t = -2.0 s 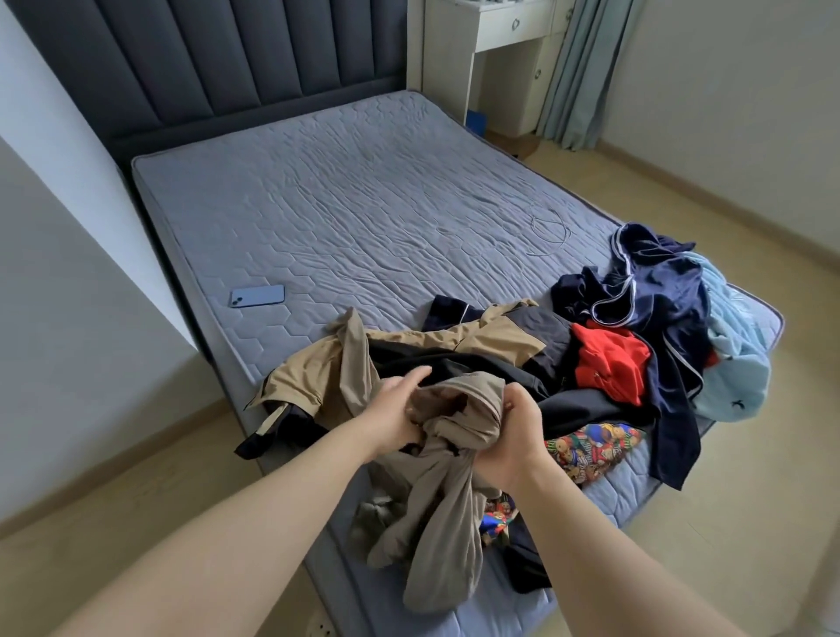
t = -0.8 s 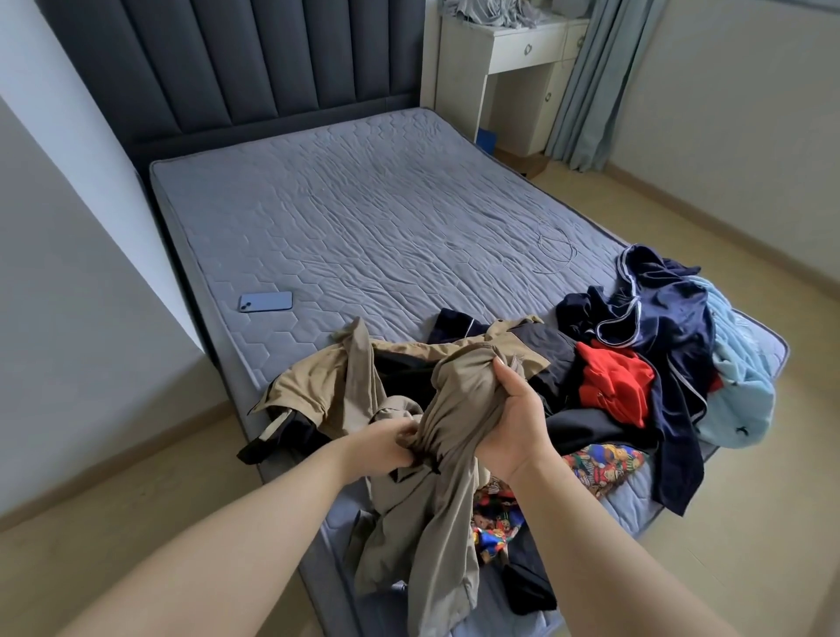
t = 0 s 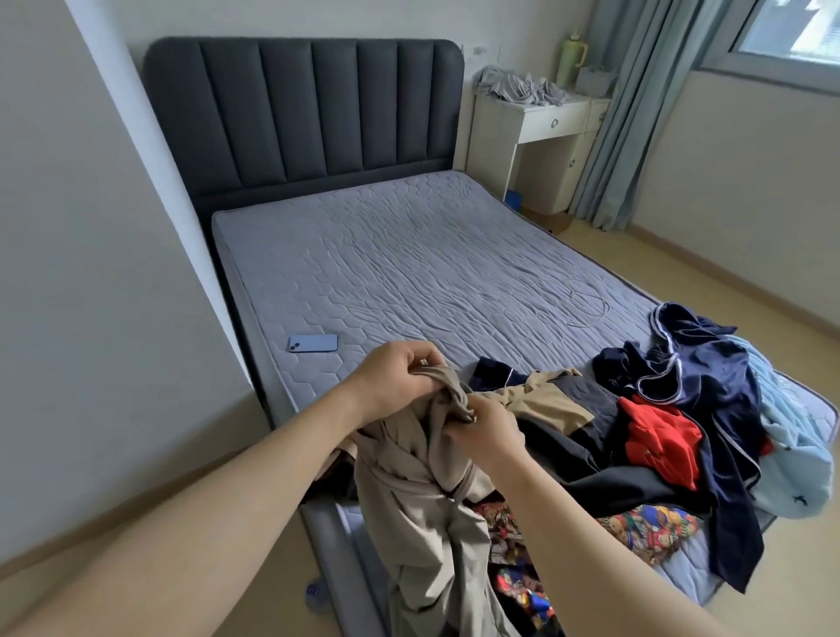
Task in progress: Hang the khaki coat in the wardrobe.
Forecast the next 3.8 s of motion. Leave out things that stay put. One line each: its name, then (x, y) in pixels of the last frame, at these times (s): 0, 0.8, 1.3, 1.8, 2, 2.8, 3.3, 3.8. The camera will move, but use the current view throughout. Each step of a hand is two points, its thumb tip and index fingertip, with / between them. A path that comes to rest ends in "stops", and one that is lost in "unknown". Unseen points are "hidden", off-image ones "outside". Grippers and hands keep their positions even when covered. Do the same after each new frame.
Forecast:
khaki zip coat: (420, 506) (333, 447) outside hidden hidden hidden hidden hidden
left hand: (445, 376)/(447, 378) outside unknown
right hand: (445, 422)/(452, 421) (428, 271)/(409, 240) outside unknown

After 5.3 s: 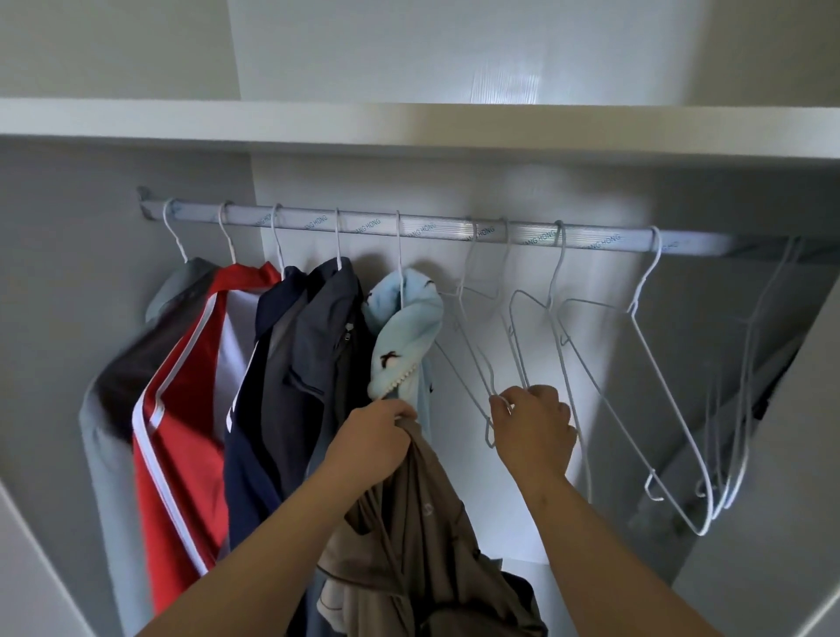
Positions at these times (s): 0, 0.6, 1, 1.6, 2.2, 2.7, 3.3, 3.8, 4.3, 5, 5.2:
khaki zip coat: (413, 552) (367, 573) outside outside outside outside outside outside outside outside outside
white wire hanger: (470, 355) (456, 353) (414, 426) outside hidden outside outside outside hidden outside outside
left hand: (400, 416)/(416, 407) (363, 415)/(382, 407) (334, 486)/(352, 471) outside outside (369, 543)/(352, 589) outside outside unknown
right hand: (501, 391)/(502, 392) (490, 400)/(486, 395) (438, 572)/(422, 598) outside unknown

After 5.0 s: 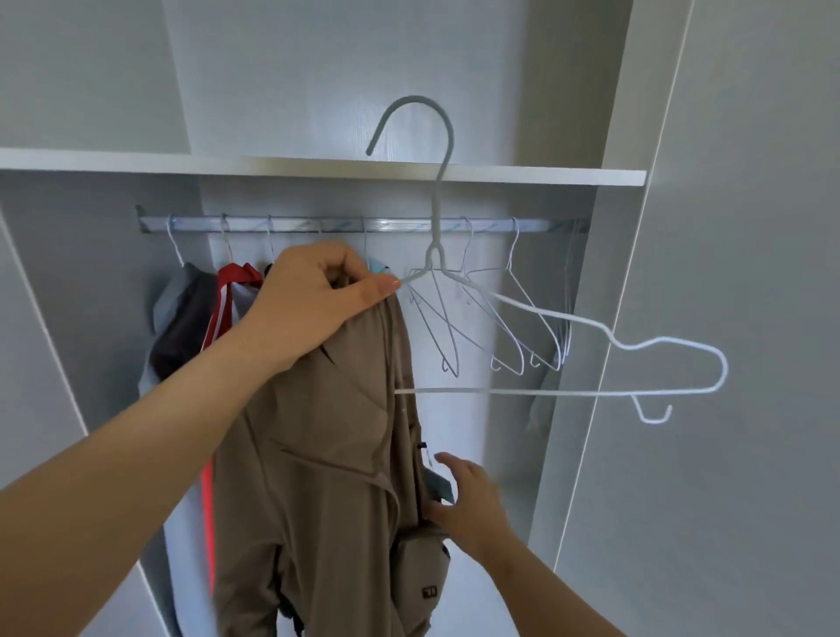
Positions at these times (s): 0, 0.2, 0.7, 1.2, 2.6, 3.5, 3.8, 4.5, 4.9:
khaki zip coat: (335, 473) (323, 467) (325, 517) (356, 540) (394, 533) (436, 554) (426, 528) (402, 521) (396, 509)
white wire hanger: (440, 328) (423, 324) (354, 403) (391, 442) (447, 426) (465, 439) (434, 395) (424, 389) (415, 364)
left hand: (397, 272)/(375, 289) (379, 266)/(358, 281) (308, 358)/(283, 361) (362, 408)/(331, 402) (386, 330)/(391, 323) (454, 402)/(424, 424) (418, 355)/(395, 386) (413, 345)/(391, 378) (403, 325)/(389, 345)
right hand: (423, 499)/(433, 452) (425, 508)/(414, 500) (510, 477)/(493, 479) (503, 429)/(498, 450) (462, 378)/(467, 424) (487, 388)/(514, 430) (567, 393)/(584, 376) (523, 358)/(532, 365) (533, 371)/(536, 369)

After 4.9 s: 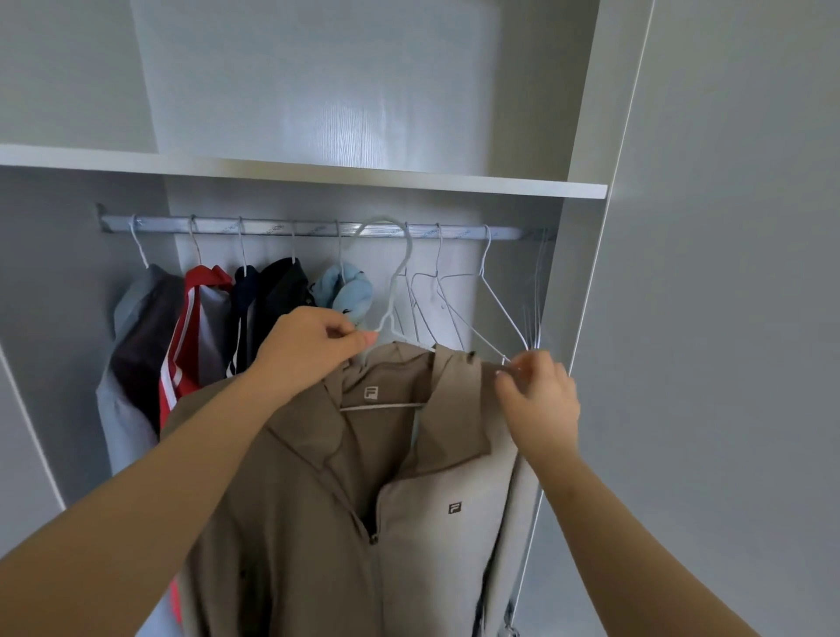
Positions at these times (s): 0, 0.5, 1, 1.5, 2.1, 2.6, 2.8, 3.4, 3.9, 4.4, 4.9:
khaki zip coat: (367, 512) (385, 523) (482, 554) (526, 557) (448, 450) (382, 381) (389, 381) (385, 352) (390, 355) (382, 365) (388, 377)
white wire hanger: (387, 368) (411, 402) (496, 423) (544, 438) (436, 368) (391, 308) (415, 307) (384, 271) (383, 276) (371, 284) (371, 284)
bunch of empty white wire hangers: (459, 309) (459, 309) (459, 309) (459, 309) (459, 309) (459, 309) (459, 309) (459, 309) (459, 309) (459, 309) (446, 297)
left hand: (376, 329)/(362, 348) (376, 343)/(388, 332) (451, 391)/(451, 398) (452, 389)/(458, 391) (363, 350)/(380, 342) (345, 311)/(353, 299) (345, 309)/(346, 300) (354, 306)/(357, 293) (352, 290)/(355, 296) (364, 289)/(371, 283) (387, 323)/(389, 307)
right hand: (502, 374)/(505, 371) (472, 421)/(468, 394) (521, 415)/(513, 417) (552, 447)/(561, 462) (435, 385)/(429, 386) (386, 317)/(379, 318) (409, 316)/(402, 315) (380, 281)/(372, 279) (379, 280)/(374, 282) (395, 299)/(393, 302) (384, 320)/(405, 317)

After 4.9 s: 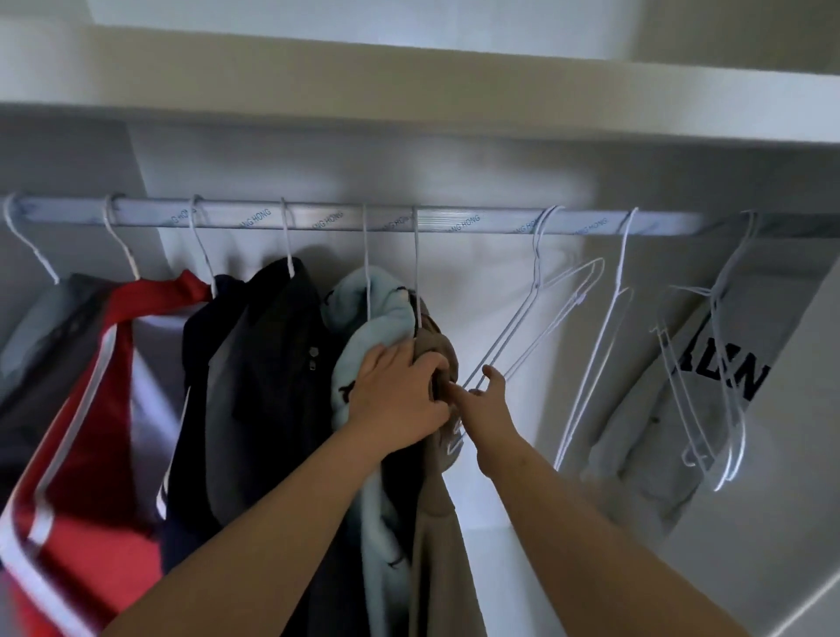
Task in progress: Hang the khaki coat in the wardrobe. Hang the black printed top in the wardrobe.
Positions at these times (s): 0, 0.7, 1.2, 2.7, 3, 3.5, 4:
khaki zip coat: (444, 506) (427, 486) (495, 538) hidden hidden hidden hidden
bunch of empty white wire hangers: (551, 341) (564, 357) (589, 370) hidden hidden hidden hidden
left hand: (446, 396)/(450, 360) (433, 395)/(435, 371) (493, 420)/(493, 371) unknown
right hand: (440, 379)/(474, 364) (514, 384)/(501, 404) (602, 434)/(602, 408) unknown

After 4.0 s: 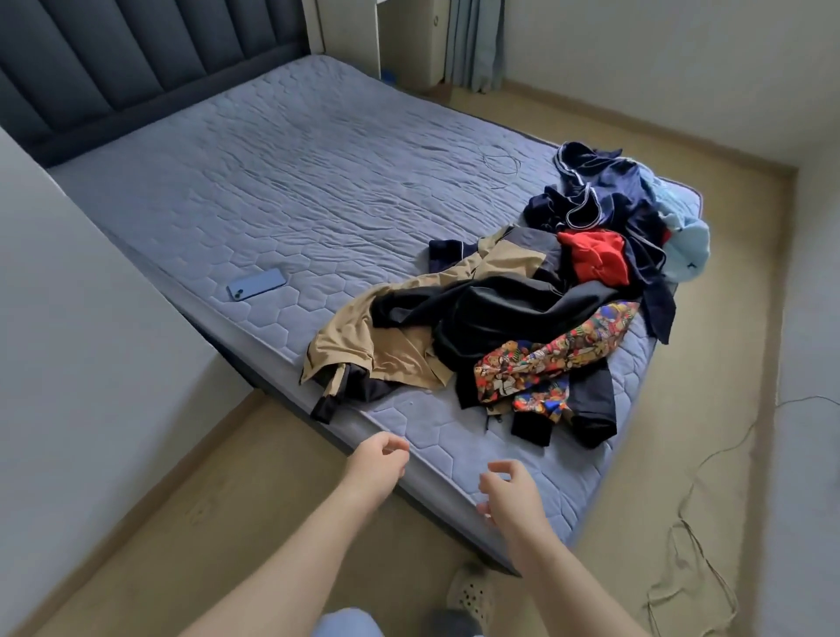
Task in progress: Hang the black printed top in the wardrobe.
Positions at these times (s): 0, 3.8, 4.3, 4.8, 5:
black top with colorful printed sleeves: (538, 344) (486, 261) (392, 592) hidden hidden
left hand: (401, 456)/(410, 453) (412, 105)/(443, 105) unknown
right hand: (485, 477)/(482, 466) (606, 4)/(509, 14) (347, 276)/(262, 172) unknown

